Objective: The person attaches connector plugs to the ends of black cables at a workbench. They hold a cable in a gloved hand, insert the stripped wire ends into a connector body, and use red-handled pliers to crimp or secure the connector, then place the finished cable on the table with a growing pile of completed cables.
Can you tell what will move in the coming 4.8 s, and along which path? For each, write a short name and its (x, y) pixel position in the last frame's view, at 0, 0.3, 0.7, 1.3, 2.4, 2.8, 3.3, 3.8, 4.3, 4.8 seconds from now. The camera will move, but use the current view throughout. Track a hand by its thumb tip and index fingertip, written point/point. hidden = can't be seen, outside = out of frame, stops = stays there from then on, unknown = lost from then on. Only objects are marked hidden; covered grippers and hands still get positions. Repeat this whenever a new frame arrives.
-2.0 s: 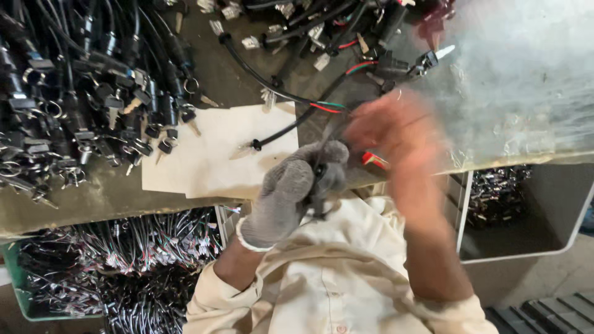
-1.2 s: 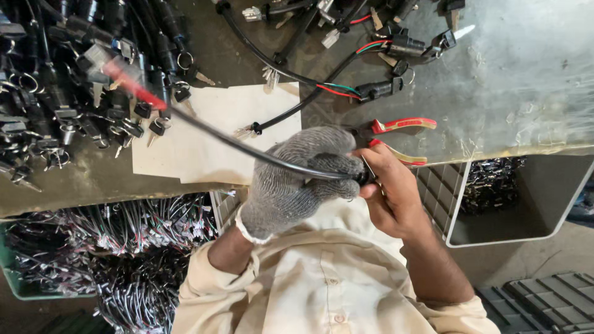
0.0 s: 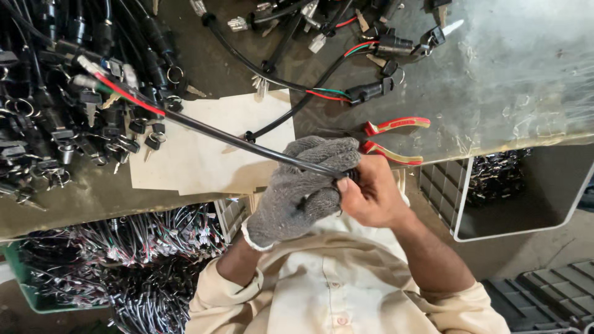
red-handled pliers: (376, 138) (376, 138) (376, 138) (403, 171) (366, 183) (360, 186) (375, 192) (386, 132) (415, 127) (415, 127)
black cable with key switch: (243, 145) (222, 212) (286, 87) (393, 112) (400, 110) (408, 112) (431, 156) (266, 121) (67, 78) (67, 78)
black cable with key switch: (288, 84) (288, 84) (288, 84) (288, 84) (288, 84) (288, 84) (288, 84) (288, 84) (328, 46) (343, 200)
left hand: (342, 197)/(351, 163) (329, 212)/(334, 192) (327, 168)/(334, 141) (329, 201)/(339, 169) (337, 193)/(326, 154) (329, 182)/(324, 143) (350, 237)/(362, 173) (255, 152)/(229, 113) (312, 152)/(281, 103) (346, 209)/(347, 191)
right hand: (341, 187)/(320, 171) (332, 211)/(309, 192) (342, 176)/(356, 139) (376, 174)/(374, 153) (355, 175)/(365, 164) (347, 191)/(361, 170) (336, 182)/(357, 169) (355, 148)/(399, 114) (348, 80)/(359, 78) (375, 161)/(352, 167)

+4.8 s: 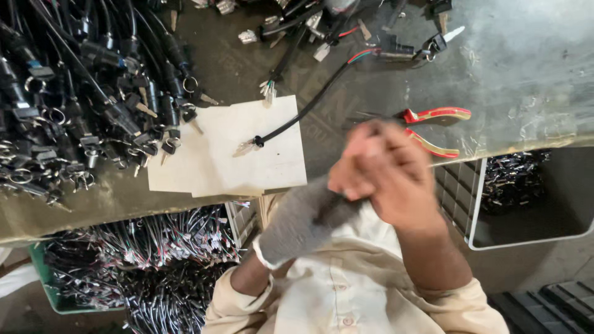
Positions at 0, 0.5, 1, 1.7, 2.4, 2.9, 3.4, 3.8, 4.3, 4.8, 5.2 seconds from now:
red-handled pliers: (414, 125) (414, 125) (414, 125) (414, 125) (414, 125) (414, 125) (414, 125) (414, 125) (431, 129) (378, 174) (369, 172)
black cable with key switch: (345, 199) (301, 212) (396, 238) (323, 122) (252, 179) (249, 139) (245, 208) (309, 89) (370, 94) (415, 122) (385, 98)
left hand: (349, 208)/(351, 191) (344, 200)/(345, 189) (382, 247)/(387, 244) (324, 167)/(330, 147) (350, 201)/(331, 153) (360, 196)/(352, 168) (358, 233)/(368, 210) (352, 167)/(359, 141) (340, 180)/(346, 160) (339, 186)/(339, 144) (357, 201)/(337, 146)
right hand: (374, 159)/(352, 166) (330, 244)/(333, 222) (429, 265)/(380, 232) (362, 177)/(348, 158) (363, 187)/(352, 160) (361, 182)/(348, 185) (356, 223)/(334, 208) (361, 178)/(369, 145) (414, 150)/(423, 123) (347, 163)/(378, 158) (358, 178)/(366, 154)

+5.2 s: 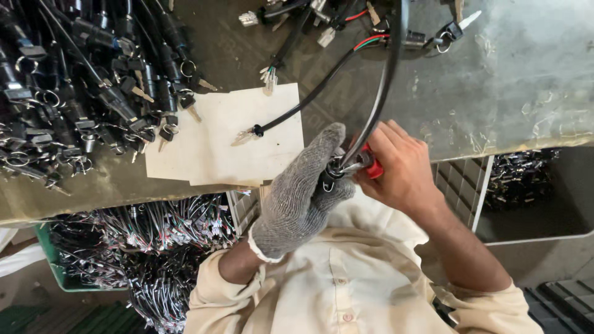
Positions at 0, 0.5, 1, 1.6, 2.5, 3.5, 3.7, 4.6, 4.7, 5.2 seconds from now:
red-handled pliers: (367, 163) (375, 173) (362, 167) (361, 177) (390, 91) (366, 89) (361, 90) (417, 60) stops
black cable with key switch: (385, 88) (403, 89) (404, 77) (399, 132) hidden hidden hidden hidden hidden hidden
pile of black cables: (339, 11) (339, 11) (339, 11) (339, 11) outside outside outside outside stops
left hand: (352, 191)/(334, 136) (348, 194)/(337, 145) (335, 177)/(328, 135) (332, 210)/(333, 155) outside outside outside (353, 109)/(369, 62) (349, 94)/(367, 61) (387, 123)/(384, 74)
right hand: (356, 169)/(365, 145) (369, 176)/(374, 152) (353, 175)/(362, 151) (324, 167)/(344, 153) (356, 119)/(388, 69) (347, 104)/(377, 66) (345, 107)/(373, 69) outside outside (406, 104)/(385, 73)

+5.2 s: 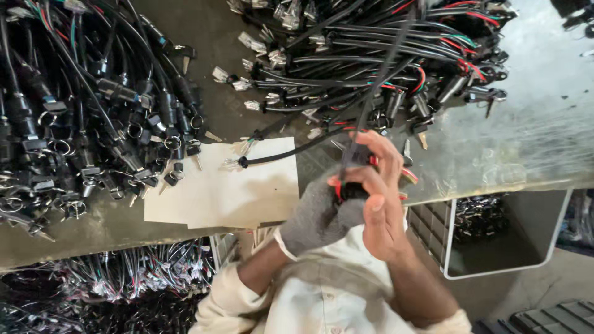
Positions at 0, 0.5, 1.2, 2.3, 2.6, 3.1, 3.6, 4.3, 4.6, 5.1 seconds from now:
red-handled pliers: (405, 173) (405, 173) (405, 173) (405, 173) (405, 173) (405, 173) (405, 173) (379, 163) (419, 173) (363, 194)
black cable with key switch: (369, 100) (270, 250) (406, 239) (283, 199) (256, 186) (277, 139) (266, 179) (283, 109) (391, 133) (406, 159)
left hand: (367, 204)/(362, 163) (307, 193)/(309, 200) (388, 244)/(393, 218) (345, 194)/(335, 177) (347, 202)/(337, 179) (357, 200)/(349, 173) (351, 240)/(365, 215) (320, 177)/(324, 159) (346, 195)/(349, 176) (325, 205)/(332, 169)
right hand: (381, 193)/(362, 162) (308, 258)/(302, 240) (449, 227)/(410, 208) (346, 195)/(351, 165) (359, 195)/(352, 172) (357, 195)/(350, 183) (352, 231)/(324, 217) (356, 182)/(390, 158) (390, 187)/(394, 170) (335, 187)/(365, 180)

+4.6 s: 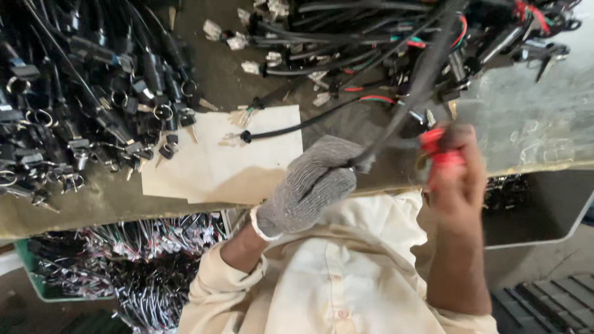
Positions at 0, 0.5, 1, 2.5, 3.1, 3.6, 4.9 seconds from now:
red-handled pliers: (438, 150) (370, 174) (366, 177) (350, 145) (358, 144) stops
black cable with key switch: (408, 102) (424, 135) (421, 107) (79, 72) hidden hidden hidden
black cable with key switch: (327, 114) (327, 114) (327, 114) (327, 114) (351, 110) (425, 150) (459, 242)
left hand: (348, 176)/(354, 154) (323, 188)/(334, 144) (345, 194)/(333, 145) (162, 124)/(112, 75) (373, 209)/(367, 155) (342, 187)/(358, 176) (408, 244)/(406, 224)
right hand: (403, 165)/(409, 145) (340, 162)/(374, 156) (353, 173)/(362, 160) (346, 133)/(369, 100) (398, 152)/(421, 154) (413, 184)/(385, 184) outside

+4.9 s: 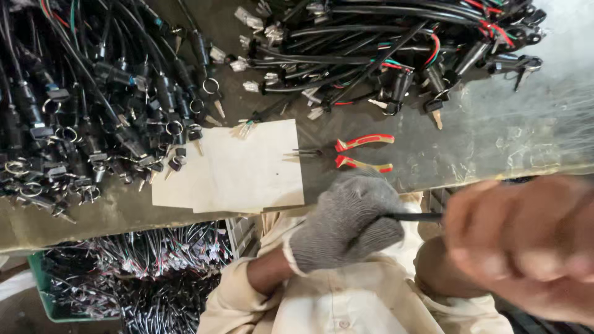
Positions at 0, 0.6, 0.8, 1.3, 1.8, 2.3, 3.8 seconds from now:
red-handled pliers: (345, 153) (345, 153) (345, 153) (345, 153) (345, 153) (345, 153) (360, 185)
black cable with key switch: (422, 217) (293, 187) (253, 182) (239, 147) (268, 110) (227, 162) (410, 122)
left hand: (393, 235)/(391, 217) (344, 185)/(339, 161) (338, 196)/(323, 170) (351, 193)/(339, 161) (345, 184)/(330, 148) (343, 218)/(358, 187) (346, 218)/(333, 155)
right hand: outside/(580, 235) (369, 180)/(360, 157) (360, 187)/(356, 162) (354, 188)/(355, 161) (359, 179)/(347, 167) (345, 206)/(320, 190) (334, 178)/(361, 167)

